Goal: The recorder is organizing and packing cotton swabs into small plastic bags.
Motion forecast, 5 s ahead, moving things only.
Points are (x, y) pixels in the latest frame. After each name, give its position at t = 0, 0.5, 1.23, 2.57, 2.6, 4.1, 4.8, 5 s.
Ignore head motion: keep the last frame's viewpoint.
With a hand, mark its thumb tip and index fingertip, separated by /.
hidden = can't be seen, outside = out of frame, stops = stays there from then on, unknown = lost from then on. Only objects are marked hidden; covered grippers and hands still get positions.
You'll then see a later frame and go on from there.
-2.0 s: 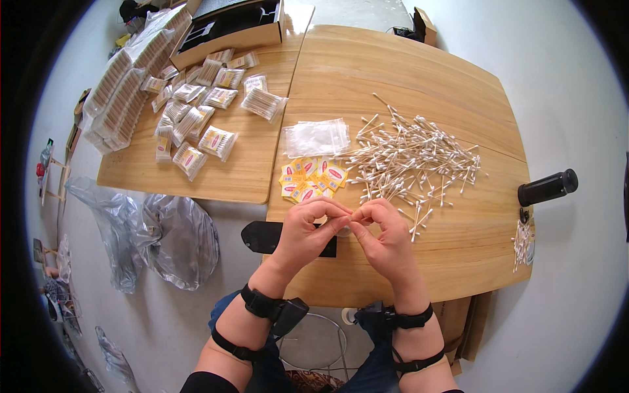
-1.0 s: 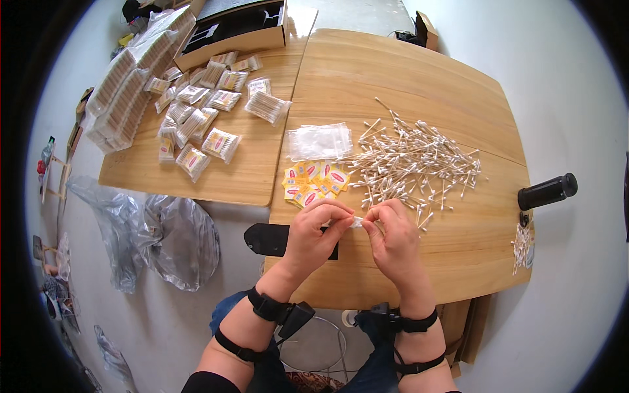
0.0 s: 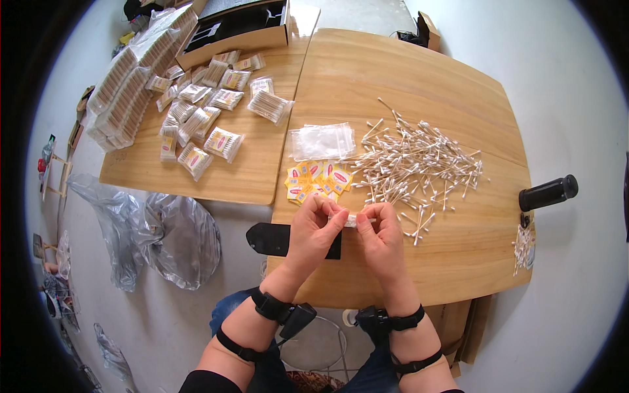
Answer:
filled packet of cotton swabs: (352, 220) (349, 224) (211, 78) stops
small clear zip bag: hidden hidden (325, 138) (362, 254) (362, 255) (294, 241) (244, 233) (257, 237)
left hand: (344, 215)/(332, 216) (352, 219)/(355, 217) (332, 175)/(325, 146) (350, 220)/(351, 222) (350, 220)/(352, 221) (303, 260)/(295, 230) (268, 243)/(285, 215) (281, 248)/(301, 214)
right hand: (355, 215)/(363, 217) (362, 217)/(361, 217) (359, 214)/(359, 216) (358, 227)/(358, 237) (358, 227)/(358, 240) (355, 261)/(333, 246) (396, 215)/(389, 207) (418, 206)/(411, 198)

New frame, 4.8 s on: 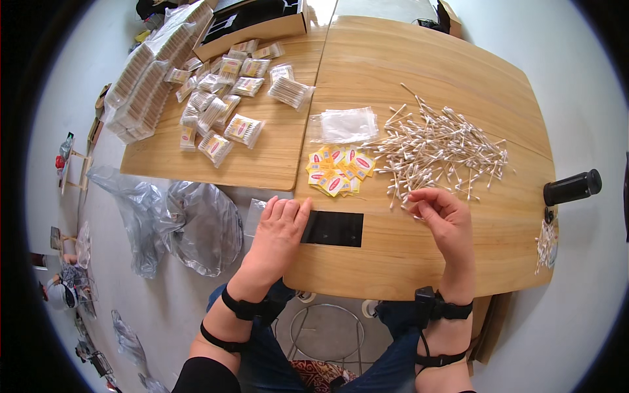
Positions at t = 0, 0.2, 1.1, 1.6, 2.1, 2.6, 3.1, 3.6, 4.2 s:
small clear zip bag: (265, 218) (278, 222) (292, 223) stops
bunch of cotton swabs: hidden hidden (412, 226) (408, 242) (405, 235) (408, 238) (406, 249) stops
left hand: (290, 229)/(308, 201) (303, 234)/(324, 201) (393, 250)/(403, 220) (395, 246)/(402, 231) (395, 239)/(394, 235) (397, 239)/(401, 225) (397, 249)/(401, 237) (391, 239)/(392, 231) (378, 216)/(381, 209)
right hand: (420, 203)/(413, 194) (442, 194)/(436, 186) (442, 215)/(446, 215) (429, 222)/(432, 220) (420, 230)/(425, 226) (422, 235)/(425, 232) (419, 235)/(424, 231) (422, 225)/(427, 222) (440, 222)/(445, 219)

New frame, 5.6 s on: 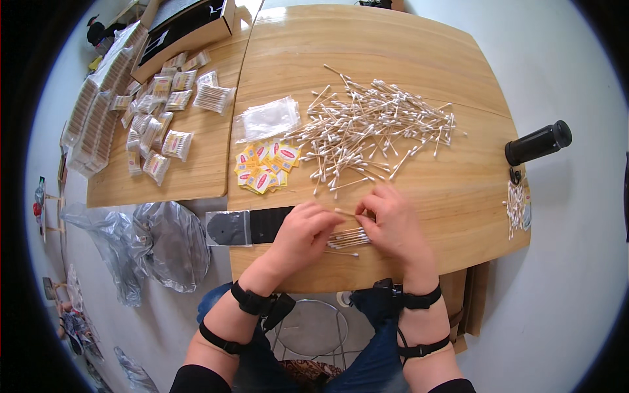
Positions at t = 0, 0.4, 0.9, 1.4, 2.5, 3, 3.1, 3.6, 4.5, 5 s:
bunch of cotton swabs: (347, 239) (354, 237) (351, 235) (345, 235) (345, 235) (345, 235) (345, 235) (345, 235) (343, 233) (322, 227)
left hand: (332, 230)/(338, 220) (338, 239)/(341, 225) (344, 247)/(343, 211) (334, 213)/(335, 194) (321, 211)/(326, 201) (322, 211)/(327, 195) (322, 212)/(328, 197) (327, 206)/(327, 202) (320, 212)/(330, 186) (286, 200)/(307, 180)
right hand: (360, 218)/(366, 210) (389, 218)/(393, 212) (362, 195)/(367, 190) (349, 194)/(342, 178) (363, 195)/(357, 194) (350, 196)/(337, 185) (357, 192)/(344, 177) (380, 182)/(377, 168) (365, 219)/(358, 197) (344, 209)/(335, 191)

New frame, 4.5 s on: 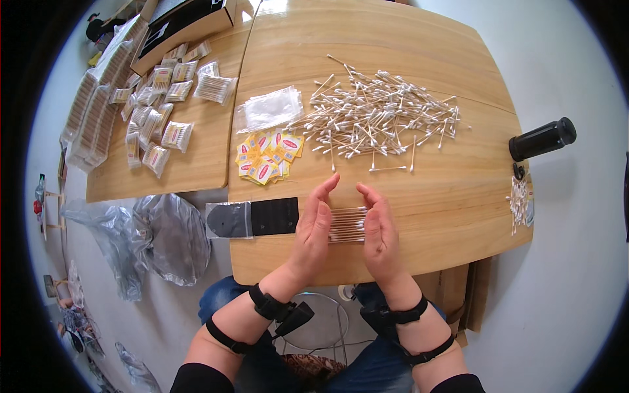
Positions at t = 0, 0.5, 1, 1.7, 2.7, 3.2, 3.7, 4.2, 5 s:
bunch of cotton swabs: (347, 225) (325, 219) (319, 216) (324, 215) (325, 216) (325, 216) (323, 217) (317, 219) (278, 220)
left hand: (323, 203)/(333, 177) (288, 191)/(309, 170) (296, 195)/(317, 172) (302, 191)/(326, 172) unknown
right hand: (369, 210)/(362, 189) (348, 200)/(338, 182) (367, 192)/(354, 199) (346, 215)/(352, 227) (348, 206)/(349, 214) (347, 204)/(348, 210) (341, 208)/(346, 198) (327, 233)/(334, 193) (295, 235)/(291, 197)

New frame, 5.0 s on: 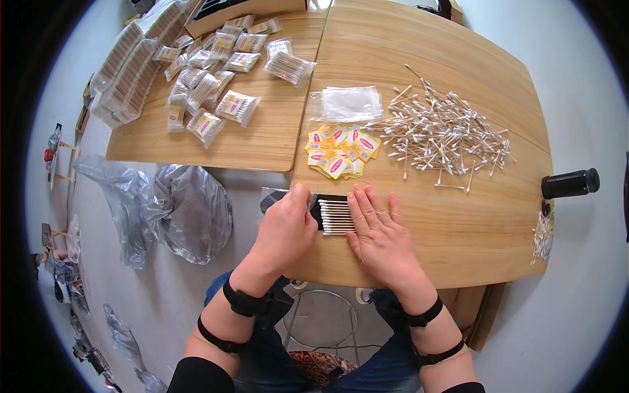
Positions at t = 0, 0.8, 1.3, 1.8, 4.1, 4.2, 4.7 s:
small clear zip bag: (279, 205) (276, 204) (275, 203) (288, 210) (297, 210) (296, 211) (301, 211)
bunch of cotton swabs: (340, 217) (335, 211) (323, 208) (316, 210) (307, 211) stops
yellow paper label: hidden hidden hidden hidden (331, 209) (327, 207) (315, 213)
left hand: (305, 211)/(303, 199) (310, 213)/(301, 209) (311, 212)/(303, 209) (291, 184)/(287, 187) (283, 169)/(300, 164) (277, 170)/(301, 163) (271, 169)/(298, 161)
right hand: (348, 234)/(352, 195) (341, 222)/(343, 186) (320, 227)/(329, 188) (309, 243)/(340, 193) (339, 200)/(340, 197) (336, 200)/(337, 197) (324, 207)/(326, 202)

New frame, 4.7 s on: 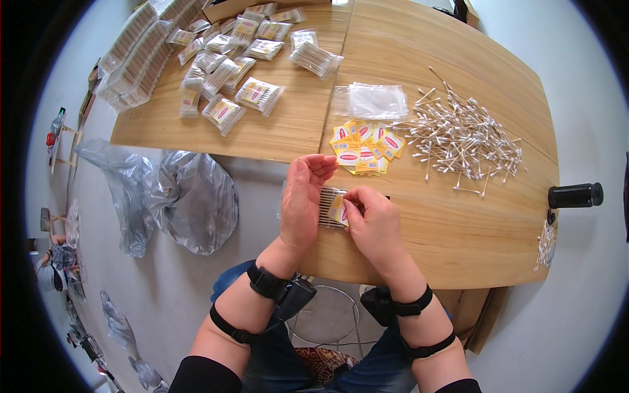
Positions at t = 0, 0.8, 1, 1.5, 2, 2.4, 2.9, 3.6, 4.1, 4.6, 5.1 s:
small clear zip bag: (320, 206) (320, 207) (320, 207) (311, 205) (312, 205) (319, 206) (299, 203) stops
bunch of cotton swabs: (327, 206) (325, 207) (325, 207) (320, 205) (320, 205) (327, 207) (307, 204) stops
yellow paper label: (339, 209) (328, 210) (327, 210) (324, 211) stops
left hand: (295, 162)/(322, 155) (288, 158)/(316, 154) (277, 156)/(309, 154) (258, 155)/(288, 152) (264, 154)/(291, 152) (287, 158)/(318, 157) (361, 176)/(369, 173) (405, 221)/(406, 215) (415, 226)/(413, 221) (413, 218)/(412, 214) (408, 208)/(412, 200)
right hand: (345, 203)/(347, 198) (337, 202)/(339, 192) (338, 202)/(340, 191) (336, 200)/(342, 191) (332, 199)/(340, 189) (367, 188)/(374, 179) (420, 189)/(420, 179) (454, 204)/(455, 199) (462, 205)/(465, 201) (461, 204)/(466, 199) (439, 217)/(438, 214)

